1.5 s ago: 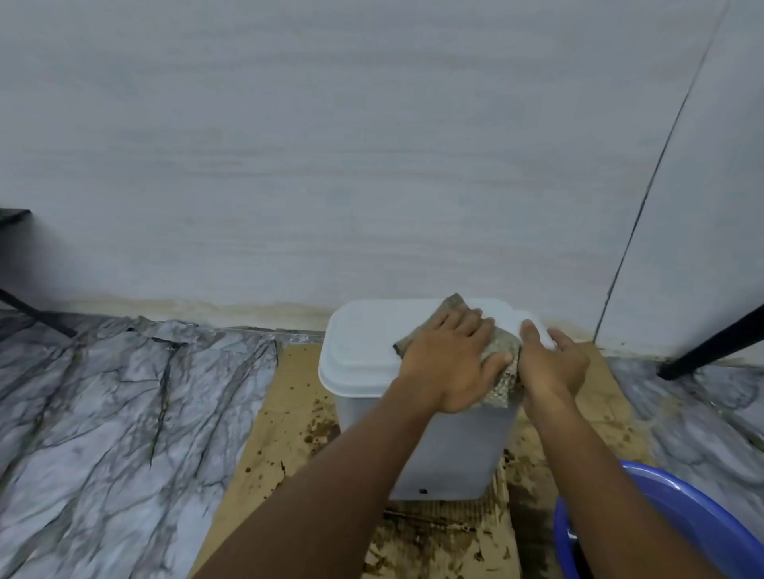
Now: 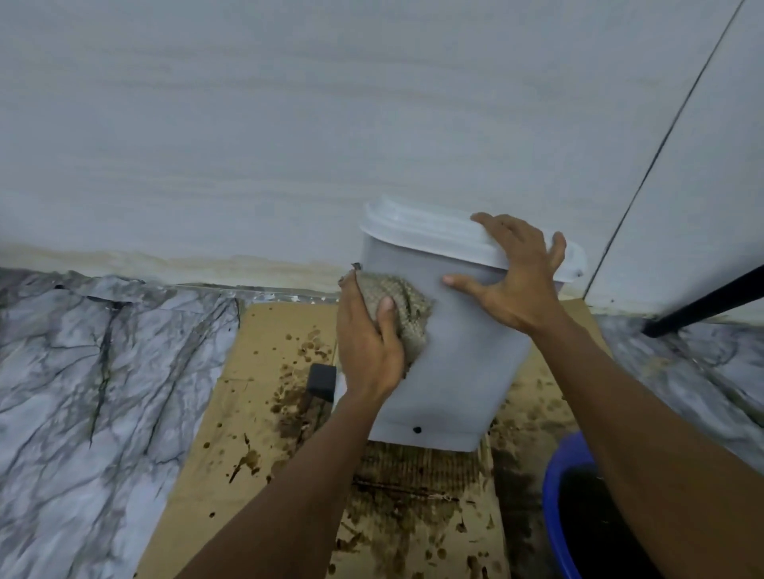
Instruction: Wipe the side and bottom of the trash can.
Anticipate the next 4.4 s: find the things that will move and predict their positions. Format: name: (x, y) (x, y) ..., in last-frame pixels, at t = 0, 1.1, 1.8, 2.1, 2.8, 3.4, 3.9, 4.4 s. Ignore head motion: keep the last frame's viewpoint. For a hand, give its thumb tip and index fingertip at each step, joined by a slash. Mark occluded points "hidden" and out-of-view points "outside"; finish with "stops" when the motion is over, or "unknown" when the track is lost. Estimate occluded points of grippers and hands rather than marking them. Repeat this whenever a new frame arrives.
gray trash can with white lid: (451, 322) (433, 308) (432, 312) (434, 307) (423, 315) (418, 312) (412, 310) (412, 309)
dirty beige rag: (396, 313) (385, 371) (399, 387) (371, 389) (368, 297) (389, 349) (393, 393) (427, 374)
left hand: (382, 296)/(350, 272) (392, 364)/(347, 343) (410, 400)/(389, 351) (374, 386)/(329, 361) (396, 324)/(371, 287) (385, 381)/(393, 347) (380, 422)/(400, 395) (417, 404)/(433, 371)
right hand: (448, 274)/(475, 217) (423, 266)/(458, 206) (419, 272)/(454, 209) (417, 269)/(453, 206) (399, 275)/(429, 208) (397, 270)/(426, 206) (393, 266)/(423, 204) (392, 266)/(422, 204)

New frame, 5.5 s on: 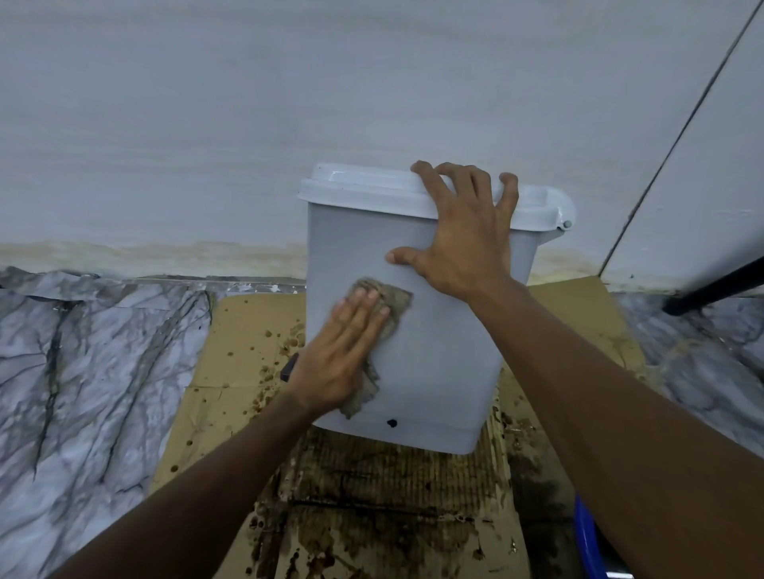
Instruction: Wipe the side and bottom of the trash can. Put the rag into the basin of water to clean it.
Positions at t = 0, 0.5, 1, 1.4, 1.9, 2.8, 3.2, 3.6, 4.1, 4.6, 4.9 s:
gray trash can with white lid: (415, 304) (416, 308) (413, 312) (411, 310) (412, 311) (415, 317) (413, 326) (405, 355) (375, 361) stops
dirty beige rag: (376, 328) (351, 343) (410, 346) (417, 386) (350, 306) (388, 330) (278, 321) (377, 258) (536, 389) outside outside
left hand: (363, 334)/(372, 300) (332, 336)/(331, 288) (421, 367)/(415, 320) (440, 403)/(465, 370) (344, 321)/(333, 277) (408, 335)/(426, 303) (235, 295)/(199, 274) (396, 239)/(396, 245) (544, 362)/(590, 313) outside outside
right hand: (386, 249)/(421, 166) (383, 254)/(418, 167) (385, 255)/(419, 167) (385, 254)/(420, 167) (381, 252)/(417, 166) (407, 214)/(417, 169) (399, 245)/(411, 194) (389, 360)/(397, 305) (606, 380)/(619, 322) outside outside

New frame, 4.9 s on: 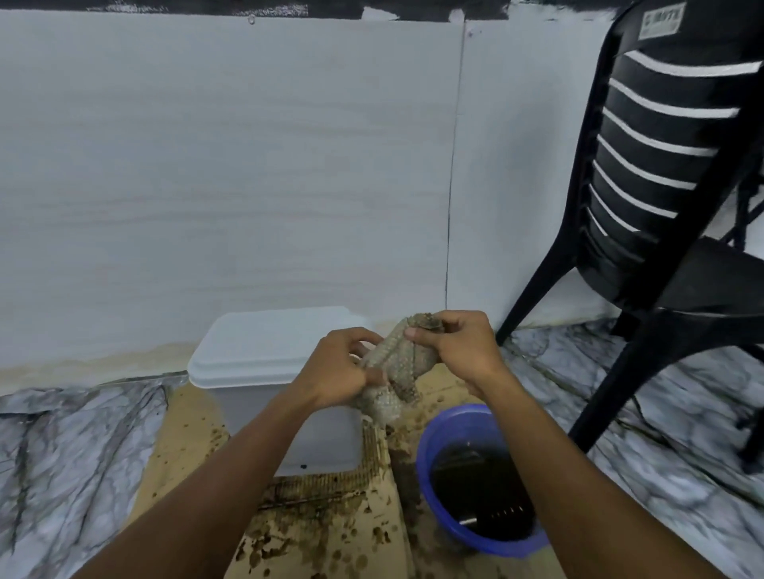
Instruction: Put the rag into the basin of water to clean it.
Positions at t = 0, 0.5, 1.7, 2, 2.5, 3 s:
dirty beige rag: (396, 364) (461, 374) (466, 403) (462, 429) (471, 521) (472, 531)
left hand: (387, 380)/(384, 346) (456, 381)/(445, 341) (462, 387)/(474, 361) (437, 405)/(454, 391) (435, 478)/(456, 488) (473, 530)/(476, 522)
right hand: (406, 332)/(412, 330) (453, 341)/(457, 329) (495, 385)/(488, 382) (498, 422)/(496, 407) (509, 505)/(499, 505) (487, 545)/(478, 534)

